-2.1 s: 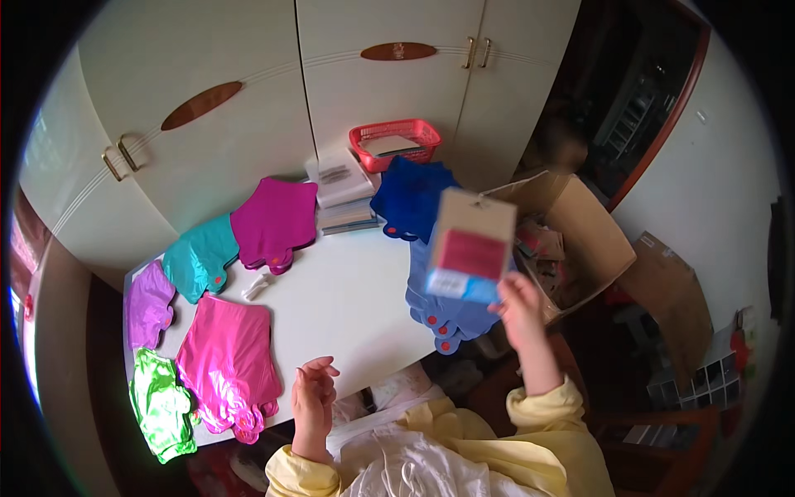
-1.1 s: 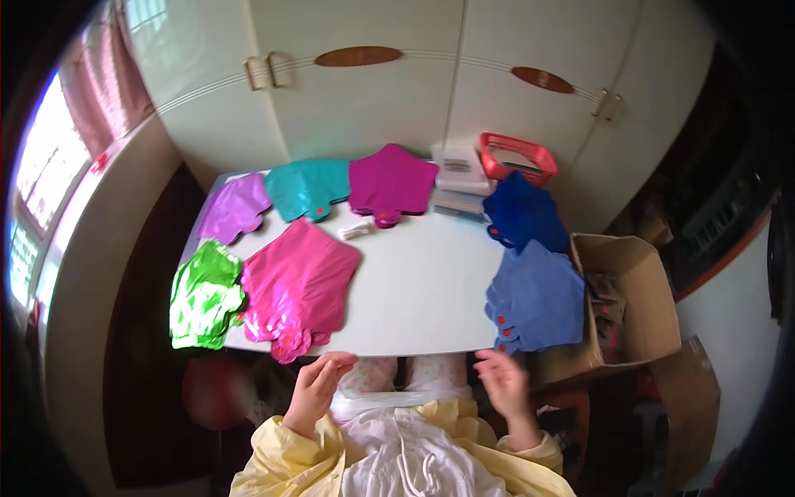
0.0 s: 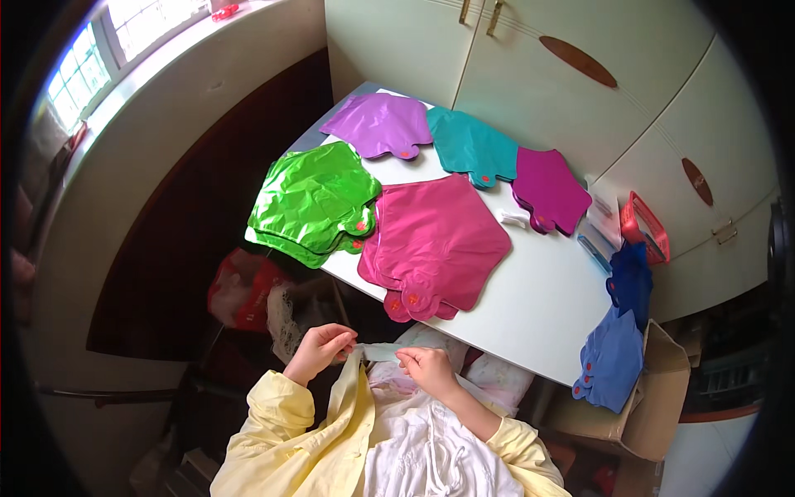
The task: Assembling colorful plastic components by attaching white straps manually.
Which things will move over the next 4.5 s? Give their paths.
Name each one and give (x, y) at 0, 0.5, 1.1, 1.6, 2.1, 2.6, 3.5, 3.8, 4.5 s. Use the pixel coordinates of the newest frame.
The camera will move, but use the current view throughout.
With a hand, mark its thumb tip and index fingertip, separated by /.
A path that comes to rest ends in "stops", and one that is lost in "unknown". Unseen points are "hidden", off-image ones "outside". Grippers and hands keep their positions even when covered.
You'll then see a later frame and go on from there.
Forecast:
folded white tissue: (514, 220) (514, 220) (514, 220) (514, 220) (514, 220) (511, 210) (551, 236) (540, 260) (561, 261)
long bundle of white straps: (416, 360) (414, 359) (433, 371) (441, 375) (450, 378) (469, 383) (473, 383) (483, 380) (491, 380)
left hand: (350, 335)/(357, 336) (350, 338)/(352, 337) (311, 320)/(309, 318) (299, 334)/(298, 335) (275, 260)/(275, 258) (503, 223)/(503, 217) (549, 236)/(549, 238) (537, 261)/(541, 264) (559, 264)/(561, 266)
right hand: (402, 354)/(399, 350) (392, 351)/(395, 338) (447, 381)/(450, 367) (459, 380)/(463, 365) (461, 389)/(463, 376) (464, 392)/(464, 379) (464, 394)/(465, 380) (462, 396)/(464, 383) (463, 398)/(463, 387)

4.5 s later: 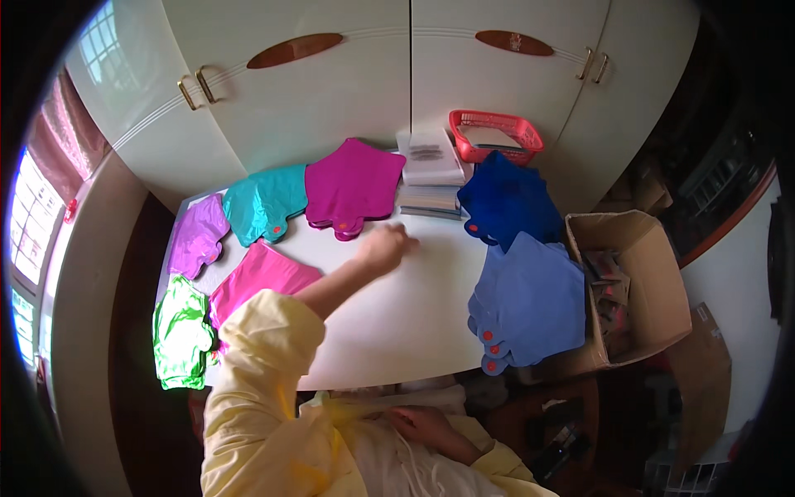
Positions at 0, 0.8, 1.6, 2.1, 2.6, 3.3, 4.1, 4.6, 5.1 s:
folded white tissue: (411, 241) (381, 427) (364, 395) (302, 330) (330, 238) stops
long bundle of white straps: (395, 401) (352, 405) (352, 405) (352, 405) (352, 405) (350, 397) stops
left hand: (404, 248)/(412, 247) (377, 422)/(380, 425) (354, 403)/(353, 392) (295, 341)/(286, 334) (326, 246)/(317, 243) (347, 421)/(345, 410) (365, 425)/(368, 408) (366, 425)/(372, 412) (365, 425)/(373, 413)
right hand: (395, 423)/(392, 412) (388, 429)/(385, 420) (381, 407)/(386, 382) (371, 394)/(372, 379) (388, 415)/(389, 409) (385, 406)/(387, 404) (389, 407)/(389, 404) (385, 408)/(386, 406) (379, 408)/(382, 406)

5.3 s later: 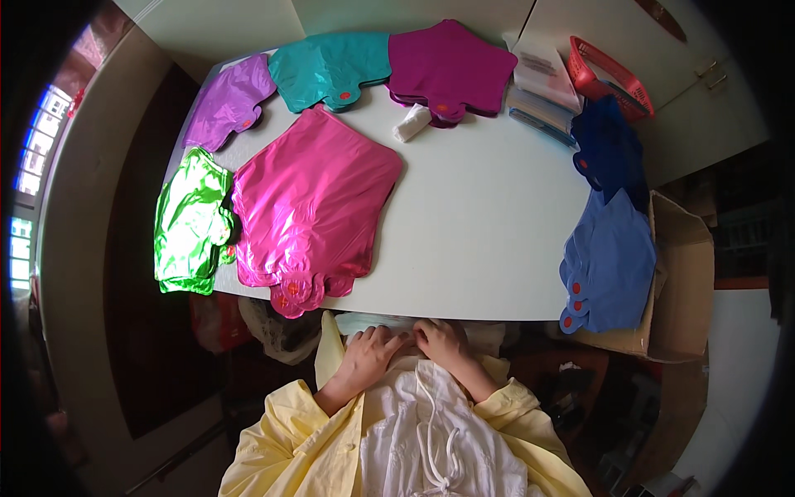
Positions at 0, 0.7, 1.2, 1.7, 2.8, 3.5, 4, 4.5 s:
long bundle of white straps: (401, 324) (401, 325) (401, 325) (410, 342) (259, 328) (274, 265) (432, 273) (491, 203)
left hand: (398, 352)/(408, 336) (396, 351)/(408, 338) (398, 351)/(407, 336) (406, 345)/(408, 324) (106, 223)/(104, 213) (143, 164)/(142, 170) (179, 153)/(180, 154) (178, 155)/(178, 153)
right hand: (417, 331)/(420, 330) (417, 331)/(420, 327) (416, 333)/(418, 325) (419, 350)/(421, 338) (539, 381)/(541, 367) (576, 375)/(574, 351) (657, 368)/(663, 351) (675, 265)/(677, 255)

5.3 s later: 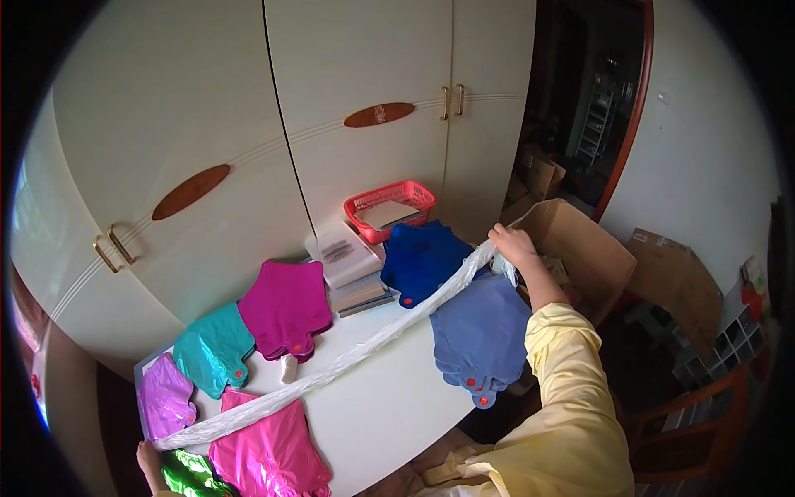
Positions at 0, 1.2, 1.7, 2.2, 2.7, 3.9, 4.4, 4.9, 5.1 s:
long bundle of white straps: (350, 359) (293, 386) stops
single thin white strap: hidden hidden (300, 380) (304, 386) (296, 379) (273, 359) (281, 387) (293, 383) (306, 387)
left hand: (153, 449)/(151, 447) (134, 386)/(129, 371) (294, 386)/(292, 380) (300, 394)/(295, 389) (295, 386)/(294, 382) (214, 378)/(216, 376) (262, 388)/(265, 389) (284, 381)/(286, 374) (302, 396)/(306, 392)
right hand: (500, 241)/(498, 240) (362, 304)/(354, 299) (310, 379)/(306, 374) (309, 384)/(310, 379) (307, 388)/(296, 371) (320, 343)/(330, 336) (303, 393)/(307, 403) (303, 392)/(304, 390) (304, 375)/(306, 378)

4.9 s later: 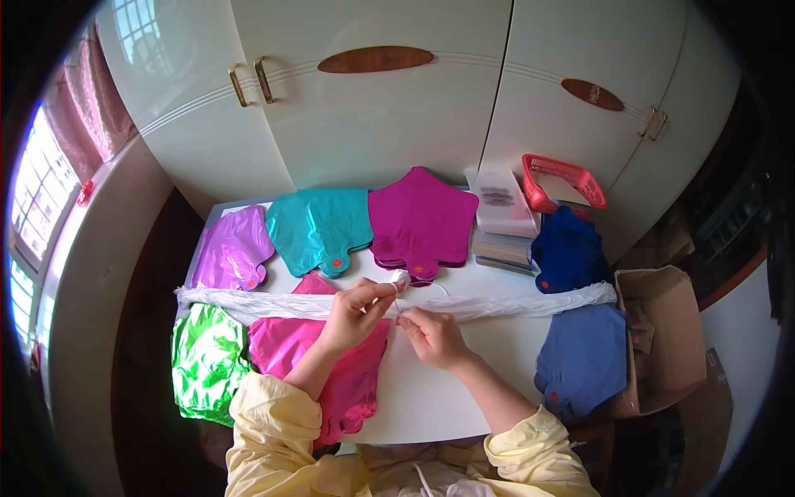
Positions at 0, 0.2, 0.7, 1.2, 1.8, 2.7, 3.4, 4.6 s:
single thin white strap: (397, 304) (412, 317) (410, 310) (403, 310) (398, 316) (398, 295) (387, 305) (390, 288)
left hand: (390, 298)/(397, 292) (401, 323)/(407, 321) (400, 318)/(408, 314) (394, 306)/(399, 297) (395, 311)/(391, 311) (384, 294)/(396, 272) (376, 300)/(371, 309) (380, 287)/(392, 289)
right hand: (403, 319)/(404, 317) (418, 304)/(416, 306) (419, 303)/(418, 304) (411, 319)/(411, 319) (403, 326)/(403, 324) (408, 320)/(414, 322) stops

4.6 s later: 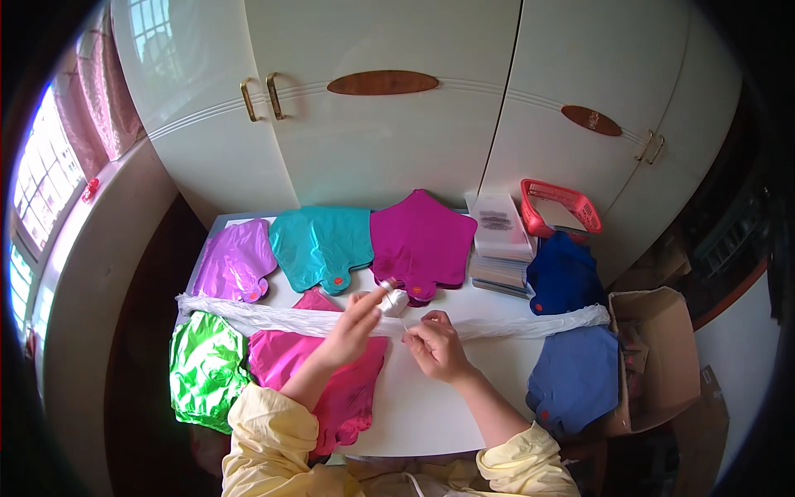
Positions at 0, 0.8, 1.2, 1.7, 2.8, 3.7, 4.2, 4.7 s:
single thin white strap: (389, 307) (377, 337) (394, 335) (398, 337) (394, 334) (398, 313) (402, 334) (406, 322)
left hand: (380, 306)/(391, 309) (364, 323)/(381, 337) (389, 329)/(399, 335) (386, 333)/(399, 343) (390, 324)/(391, 329) (387, 328)/(403, 312) (390, 338)/(405, 333) (395, 337)/(404, 327)

